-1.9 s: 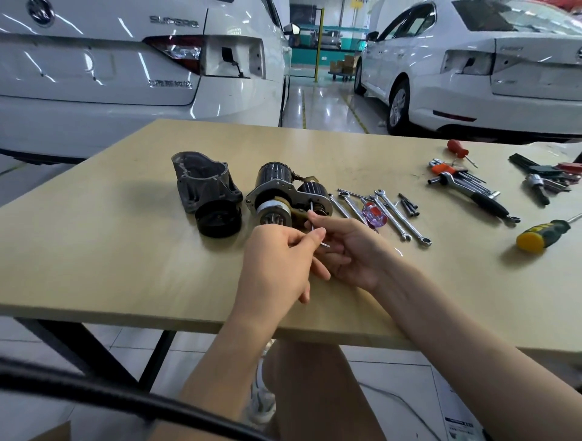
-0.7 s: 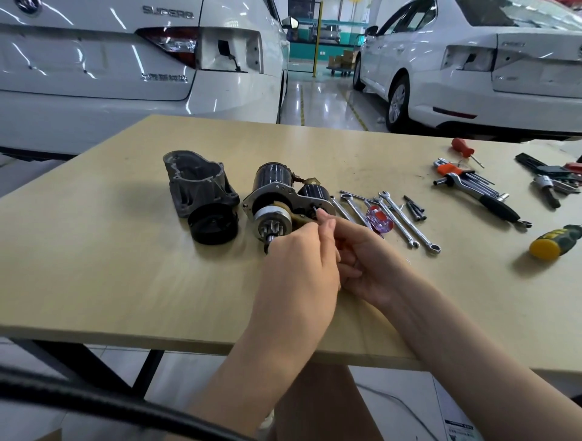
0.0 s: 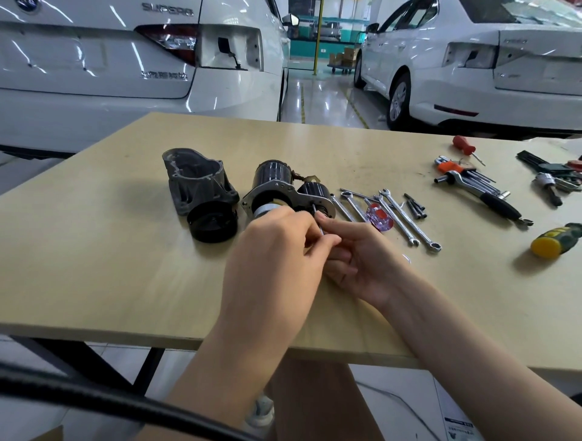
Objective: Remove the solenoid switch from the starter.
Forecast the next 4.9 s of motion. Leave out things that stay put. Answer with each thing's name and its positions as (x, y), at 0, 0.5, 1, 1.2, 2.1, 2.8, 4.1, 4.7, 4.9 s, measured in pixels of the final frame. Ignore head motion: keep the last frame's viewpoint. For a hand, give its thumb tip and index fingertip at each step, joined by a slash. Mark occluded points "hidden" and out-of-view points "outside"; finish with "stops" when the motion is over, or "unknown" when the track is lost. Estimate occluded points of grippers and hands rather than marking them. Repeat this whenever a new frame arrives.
silver L-shaped hex key: (320, 228) (332, 238) (316, 221) (319, 232) (315, 213) (321, 231) (322, 242) (322, 235) (320, 230)
left hand: (334, 237)/(317, 242) (335, 239)/(329, 238) (335, 234)/(327, 236) (331, 240)/(328, 226) (335, 252)/(332, 233) (333, 239)/(326, 218) (332, 250)/(322, 236) (336, 252)/(329, 231) (336, 256)/(334, 243)

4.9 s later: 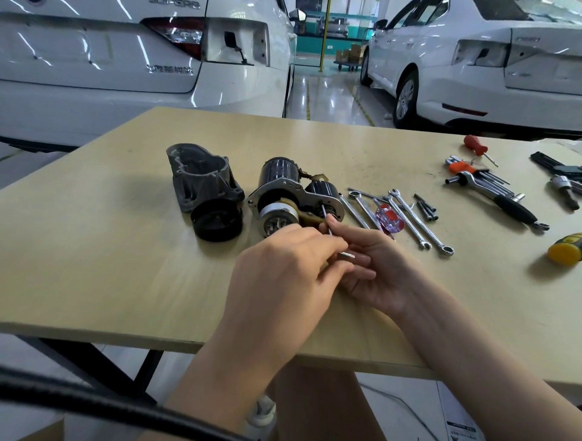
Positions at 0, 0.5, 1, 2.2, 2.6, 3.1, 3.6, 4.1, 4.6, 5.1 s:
silver L-shaped hex key: (330, 232) (328, 224) (321, 216) (299, 209) (334, 178) (347, 203) (353, 218) (345, 201) (328, 152) (383, 172)
starter motor with solenoid: (287, 195) (287, 195) (287, 195) (287, 195) (287, 195) (295, 195) (299, 192) (312, 189) (327, 200) (322, 198)
left hand: (346, 260)/(344, 245) (347, 244)/(333, 250) (323, 221)/(316, 222) (277, 193)/(279, 200) (323, 206)/(320, 212) (316, 217)/(279, 162) (296, 222)/(288, 167) (329, 198)/(312, 168) (327, 178)/(300, 182) (282, 170)/(277, 217)
right hand: (328, 219)/(322, 232) (335, 202)/(332, 205) (326, 197)/(312, 200) (408, 191)/(401, 189) (336, 184)/(313, 201) (348, 203)/(350, 209) (311, 187)/(337, 214) (319, 140)/(355, 191) (286, 164)/(340, 175) (376, 169)/(362, 173)

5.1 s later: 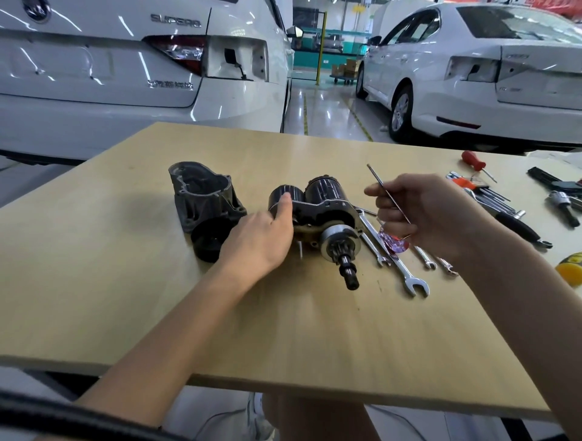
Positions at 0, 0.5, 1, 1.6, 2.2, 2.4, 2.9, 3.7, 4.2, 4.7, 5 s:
silver L-shaped hex key: (388, 195) (376, 176) (340, 212) (333, 215) (335, 218) (335, 220) (334, 215) (228, 209) (327, 192) (334, 219) (333, 221)
starter motor with solenoid: (326, 218) (323, 219) (318, 219) (317, 220) (317, 220) (316, 220) (316, 219) (328, 236) (314, 221) stops
left hand: (286, 191)/(280, 237) (288, 214)/(266, 235) (309, 232)/(293, 213) (307, 229)/(294, 207) (304, 228)/(292, 204) (304, 228)/(292, 204) (305, 227)/(291, 205) (282, 240)/(272, 229) (302, 236)/(288, 204) stops
right hand: (381, 190)/(367, 196) (379, 167)/(367, 159) (359, 195)/(361, 193) (348, 202)/(349, 203) (349, 209)/(353, 213) (348, 213)/(352, 219) (346, 208)/(350, 204) (246, 208)/(234, 211) (349, 176)/(351, 174) (352, 210)/(355, 211) (351, 212)/(353, 211)

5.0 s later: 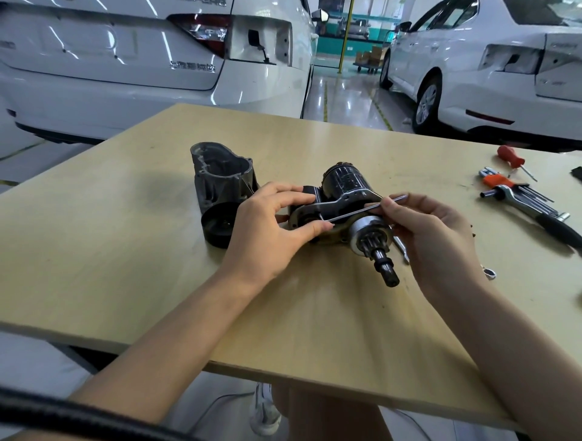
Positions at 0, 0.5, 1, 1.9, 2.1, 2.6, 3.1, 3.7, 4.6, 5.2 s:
silver L-shaped hex key: (360, 211) (359, 210) (327, 182) (365, 210) (362, 211) (358, 208) (360, 208) (358, 206) (253, 199) (359, 204)
starter motor with solenoid: (345, 209) (344, 209) (342, 212) (342, 209) (344, 209) (344, 208) (344, 209) (344, 209) (357, 190) (344, 209)
left hand: (330, 222)/(316, 193) (326, 218)/(313, 191) (323, 218)/(314, 192) (328, 227)/(314, 194) (327, 224)/(314, 193) (326, 223)/(313, 191) (327, 222)/(312, 192) (325, 220)/(312, 191) (294, 225)/(277, 193) (329, 228)/(308, 194)
right hand: (381, 203)/(384, 202) (379, 203)/(383, 203) (321, 162)/(318, 147) (377, 200)/(390, 208) (371, 198)/(385, 208) (370, 199)/(375, 208) (372, 199)/(375, 206) (368, 195)/(387, 207) (269, 201)/(263, 209) (379, 190)/(388, 196)

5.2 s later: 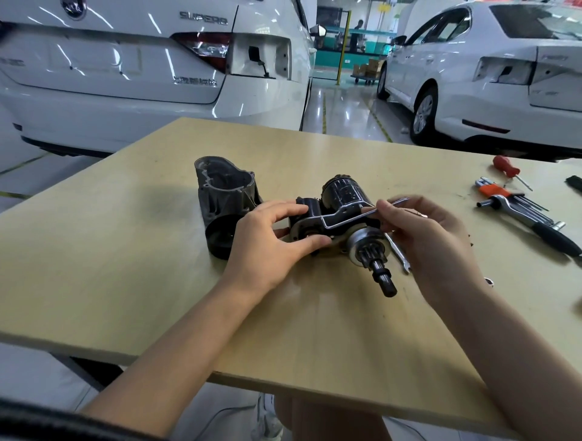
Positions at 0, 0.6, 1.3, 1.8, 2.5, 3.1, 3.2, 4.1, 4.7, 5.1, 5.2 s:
silver L-shaped hex key: (358, 216) (356, 221) (335, 207) (303, 204) (355, 219) (330, 201) (291, 184) (360, 209) (356, 220) stops
starter motor with solenoid: (344, 221) (343, 220) (343, 222) (326, 231) (343, 220) (339, 224) (325, 236) (343, 220) stops
left hand: (329, 240)/(309, 206) (329, 237)/(309, 204) (325, 234)/(307, 203) (320, 243)/(298, 203) (327, 237)/(311, 205) (323, 234)/(303, 196) (326, 239)/(277, 177) (328, 238)/(310, 207) stops
right hand: (378, 203)/(386, 209) (370, 207)/(382, 218) (338, 183)/(347, 178) (299, 186)/(298, 185) (369, 203)/(377, 212) (324, 184)/(334, 182) (288, 197)/(288, 194) (371, 203)/(366, 207) (360, 212)/(362, 214) (360, 213)/(360, 215) (355, 213)/(358, 213)

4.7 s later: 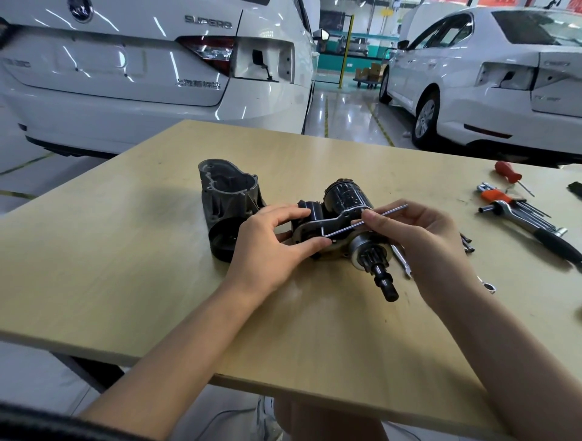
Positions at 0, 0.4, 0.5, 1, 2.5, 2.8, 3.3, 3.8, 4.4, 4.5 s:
silver L-shaped hex key: (358, 224) (357, 225) (356, 225) (348, 205) (357, 220) (357, 220) (357, 223) (355, 215) (277, 199) (329, 185)
left hand: (328, 240)/(312, 209) (331, 242)/(312, 208) (330, 242)/(312, 209) (329, 236)/(311, 207) (331, 240)/(316, 210) (331, 239)/(316, 210) (328, 240)/(313, 210) (326, 237)/(311, 210) (323, 247)/(269, 181) (331, 246)/(289, 185)
right hand: (362, 216)/(365, 218) (362, 217)/(362, 219) (358, 217)/(360, 217) (342, 199)/(346, 192) (355, 210)/(362, 215) (355, 209)/(362, 212) (354, 212)/(363, 217) (348, 208)/(366, 215) (278, 210)/(276, 211) (321, 185)/(331, 182)

